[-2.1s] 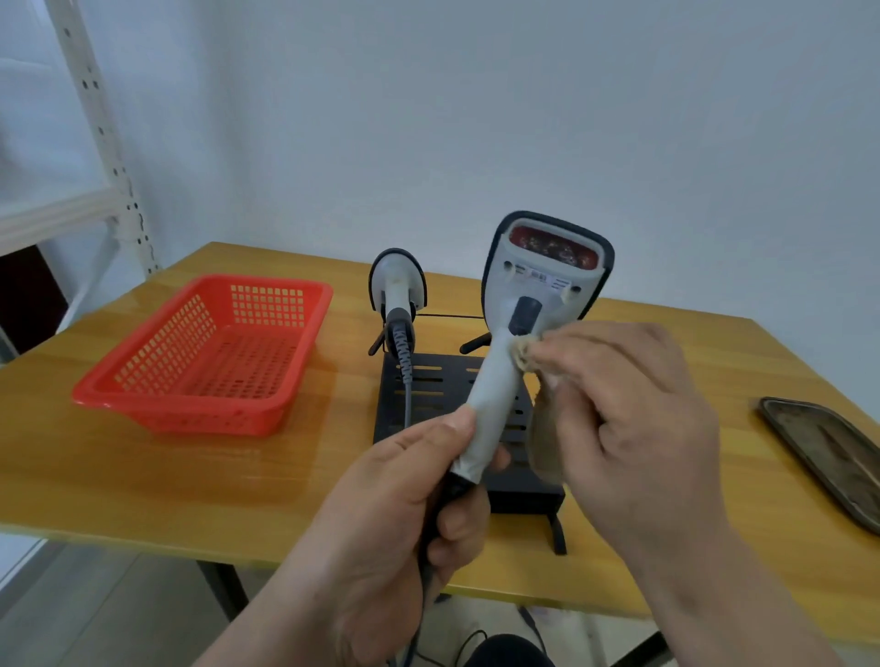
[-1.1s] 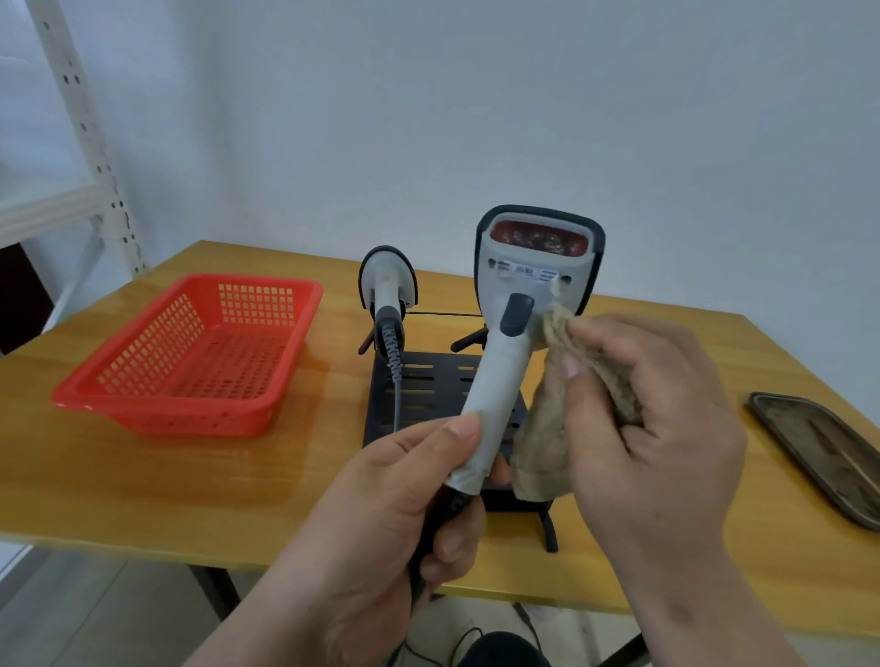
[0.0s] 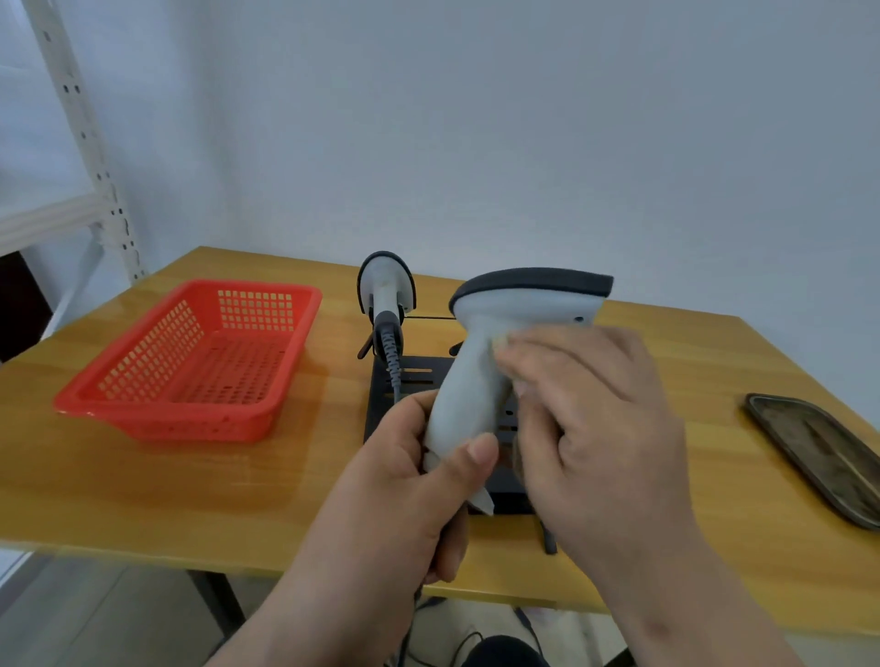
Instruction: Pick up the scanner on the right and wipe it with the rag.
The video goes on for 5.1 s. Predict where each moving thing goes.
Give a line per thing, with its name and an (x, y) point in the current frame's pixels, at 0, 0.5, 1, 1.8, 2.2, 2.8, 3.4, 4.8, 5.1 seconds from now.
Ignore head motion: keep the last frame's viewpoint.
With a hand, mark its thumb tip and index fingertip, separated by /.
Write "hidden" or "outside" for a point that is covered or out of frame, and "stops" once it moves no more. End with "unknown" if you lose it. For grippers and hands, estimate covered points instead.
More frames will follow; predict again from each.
grey barcode scanner: (485, 360) (483, 366) (483, 360) (491, 342) (489, 353) (501, 357) (513, 357) (476, 382) (471, 388)
beige rag: (518, 454) (514, 459) hidden hidden (412, 416) (512, 467) (427, 416) (542, 520) (583, 416)
left hand: (496, 438)/(492, 409) (491, 430)/(482, 392) (471, 465)/(481, 412) (481, 454)/(503, 391) (460, 443)/(459, 360) (482, 438)/(481, 397) (472, 438)/(472, 372) (449, 425)/(511, 500) (458, 437)/(491, 449)
right hand: (535, 369)/(501, 351) (545, 353)/(504, 336) (479, 425)/(438, 421) (523, 367)/(485, 359) (464, 418)/(428, 408) (509, 423)/(491, 402) (474, 418)/(441, 425) (541, 429)/(512, 414) (603, 360)/(587, 336)

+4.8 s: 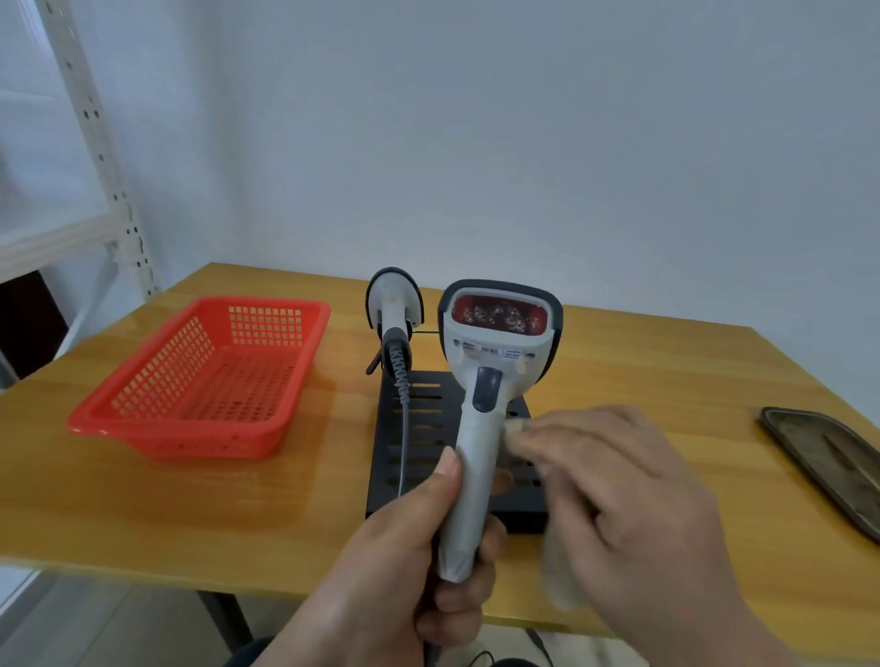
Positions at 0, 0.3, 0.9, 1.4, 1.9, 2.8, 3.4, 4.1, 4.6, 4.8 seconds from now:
grey barcode scanner: (485, 400) (480, 408) (482, 411) (478, 406) (466, 403) (465, 411) (469, 414) (465, 407) (459, 407) (469, 409)
beige rag: (554, 543) (595, 438) (588, 398) (566, 415) (578, 401) (576, 418) (571, 416) (588, 395) (603, 402) (586, 382)
left hand: (459, 445)/(522, 521) (468, 458)/(501, 469) (480, 473)/(489, 475) (476, 469)/(482, 466) (448, 442)/(469, 469) (455, 460)/(470, 475) (466, 457)/(477, 486) (456, 455)/(463, 492) (443, 448)/(453, 496) (456, 454)/(472, 486)
right hand: (552, 449)/(521, 433) (614, 380)/(597, 356) (579, 374)/(564, 353) (557, 361)/(591, 337) (570, 367)/(587, 354) (547, 377)/(572, 366) (548, 372)/(564, 364) (565, 376)/(569, 370) (583, 381)/(592, 382) (578, 365)/(580, 362)

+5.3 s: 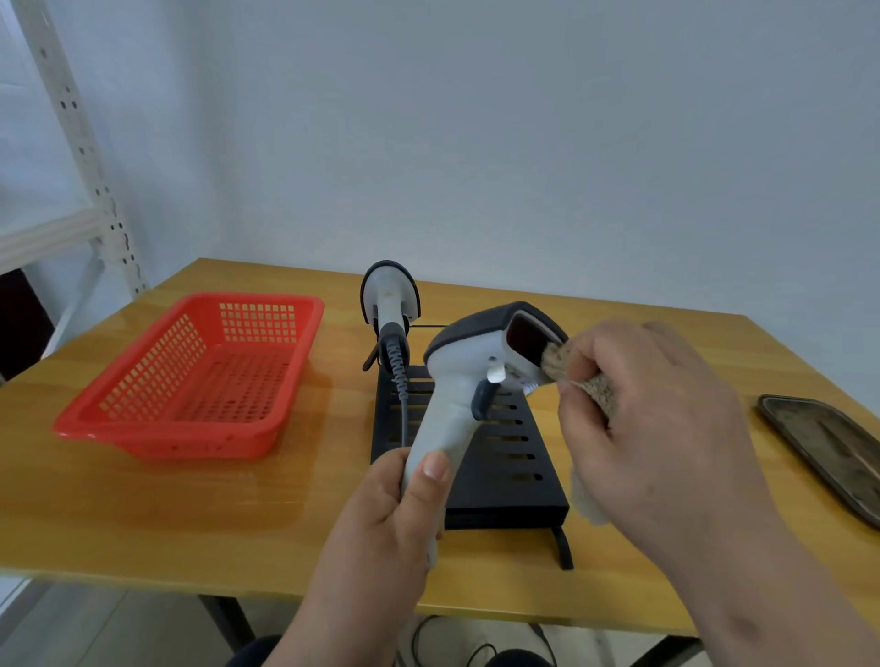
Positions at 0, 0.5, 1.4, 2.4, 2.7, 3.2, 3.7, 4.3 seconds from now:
grey barcode scanner: (455, 404) (469, 402) (462, 388) (476, 378) (483, 395) (465, 387) (449, 360) (464, 356)
beige rag: (586, 389) (527, 442) (454, 476) (570, 446) (550, 497) (512, 594) (507, 579) (488, 528)
left hand: (443, 443)/(458, 491) (455, 430)/(490, 565) (432, 427)/(453, 524) (446, 426)/(479, 471) (434, 428)/(457, 467) (410, 424)/(451, 489) (402, 408)/(483, 452) (419, 404)/(473, 454)
right hand: (576, 379)/(579, 380) (495, 417)/(507, 407) (476, 473)/(468, 479) (569, 402)/(550, 399) (484, 425)/(462, 456) (485, 469)/(468, 480) (495, 531)/(491, 547) (489, 489)/(476, 520)

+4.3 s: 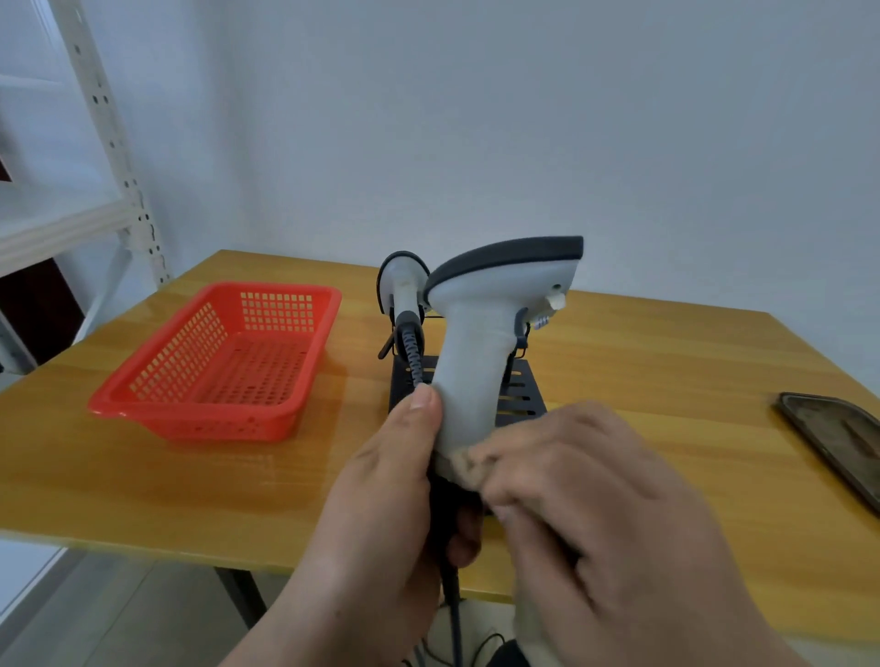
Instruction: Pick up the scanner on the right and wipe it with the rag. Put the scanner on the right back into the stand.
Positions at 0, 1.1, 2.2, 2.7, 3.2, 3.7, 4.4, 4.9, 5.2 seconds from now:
grey barcode scanner: (480, 341) (503, 362) (547, 313) (521, 283) (566, 271) (541, 286) (525, 290) stops
beige rag: (502, 502) (539, 518) (585, 402) (538, 371) stops
left hand: (435, 386)/(487, 437) (496, 411)/(509, 356) (545, 374)/(537, 362) (527, 332)/(523, 335) (483, 327)/(490, 347) (486, 334)/(525, 332) (483, 343)/(510, 351) stops
right hand: (503, 467)/(490, 497) (542, 465)/(521, 456) (524, 338)/(524, 357) (542, 304)/(525, 328) (572, 277)/(550, 298) (554, 290)/(529, 306) (531, 290)/(521, 281) (530, 286)/(538, 259) (527, 274)/(528, 265)

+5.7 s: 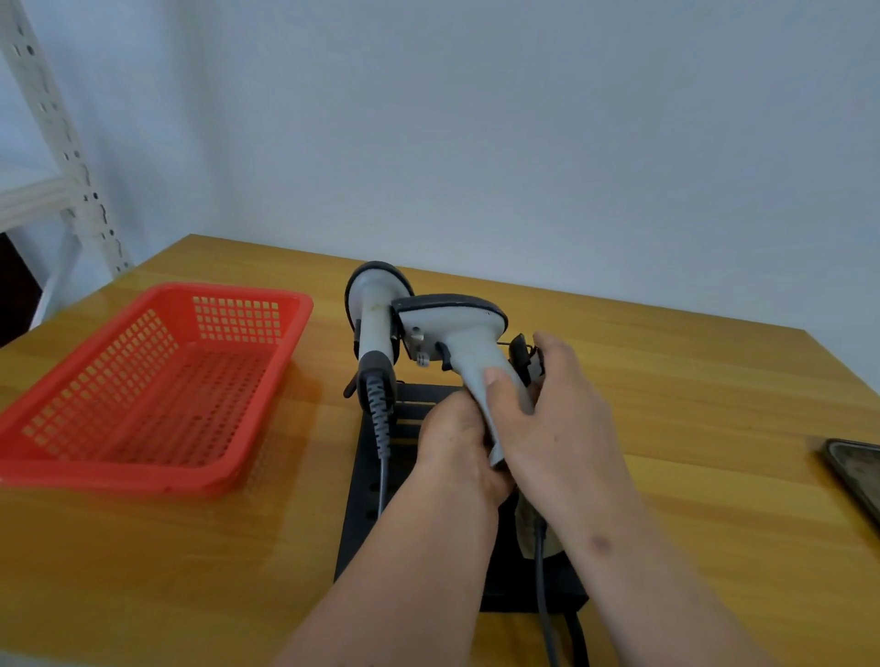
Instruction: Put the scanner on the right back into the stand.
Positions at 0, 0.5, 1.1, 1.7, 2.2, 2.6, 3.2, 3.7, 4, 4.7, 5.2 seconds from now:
grey barcode scanner: (477, 358) (492, 344) (539, 326) (533, 324) (553, 322) (530, 317) (503, 314) (510, 332) (507, 336) (493, 343) (479, 349)
left hand: (489, 402)/(519, 412) (484, 382)/(513, 389) (485, 376)/(506, 384) (486, 380)/(516, 370) (473, 383)/(507, 382) (468, 386)/(500, 391) (479, 369)/(503, 381) (483, 387)/(518, 387) (477, 387)/(516, 389) (461, 418)/(483, 415) (299, 403)/(327, 406)
right hand: (493, 366)/(531, 318) (494, 391)/(512, 351) (526, 358)/(551, 327) (544, 340)/(543, 310) (559, 344)/(562, 313) (539, 340)/(543, 306) (497, 339)/(512, 299) (498, 360)/(515, 328) (487, 365)/(513, 325) (472, 392)/(508, 340) (429, 347)/(450, 310)

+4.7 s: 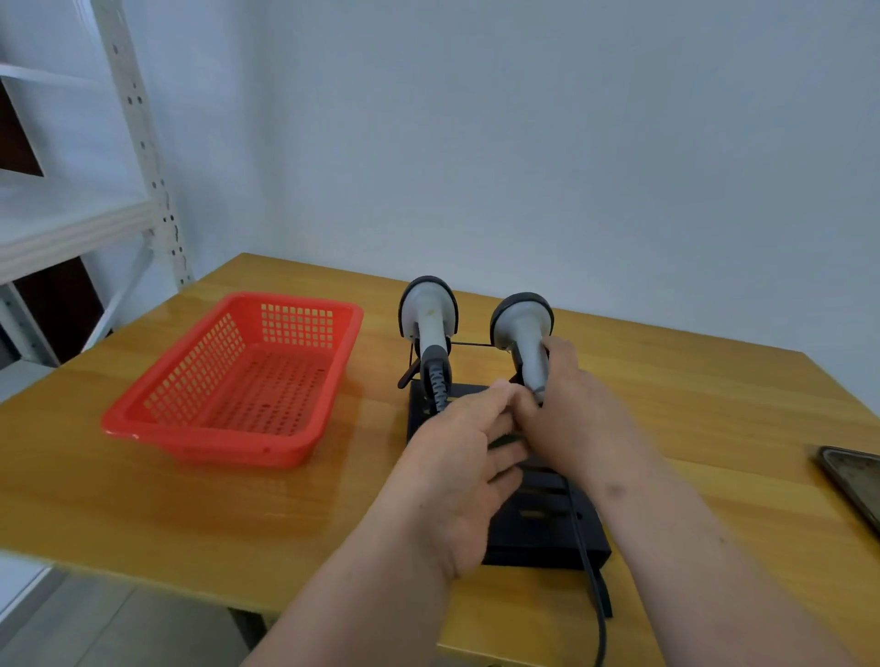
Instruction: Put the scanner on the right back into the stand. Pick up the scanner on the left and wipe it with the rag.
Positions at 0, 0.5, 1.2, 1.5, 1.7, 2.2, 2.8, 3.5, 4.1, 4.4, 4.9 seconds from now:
grey barcode scanner with black base: (430, 326) (430, 326) (430, 326) (429, 324) (432, 323) (435, 317) (484, 304) (490, 545) (493, 569) (493, 559) (508, 447)
left hand: (510, 391)/(525, 393) (370, 385)/(390, 390) (406, 376)/(438, 378) (409, 376)/(441, 370) (414, 374)/(438, 371) (422, 366)/(444, 365) (390, 357)/(425, 379) (274, 313)/(383, 317) (292, 317)/(402, 324) (291, 326)/(394, 335) (492, 571)/(506, 550)
right hand: (511, 380)/(539, 340) (485, 336)/(497, 311) (423, 323)/(437, 333) (413, 324)/(437, 328) (420, 328)/(444, 317) (435, 324)/(451, 298) (447, 417)/(433, 337) (497, 552)/(425, 517) (489, 586)/(423, 550) (491, 564)/(427, 540) (516, 463)/(474, 411)

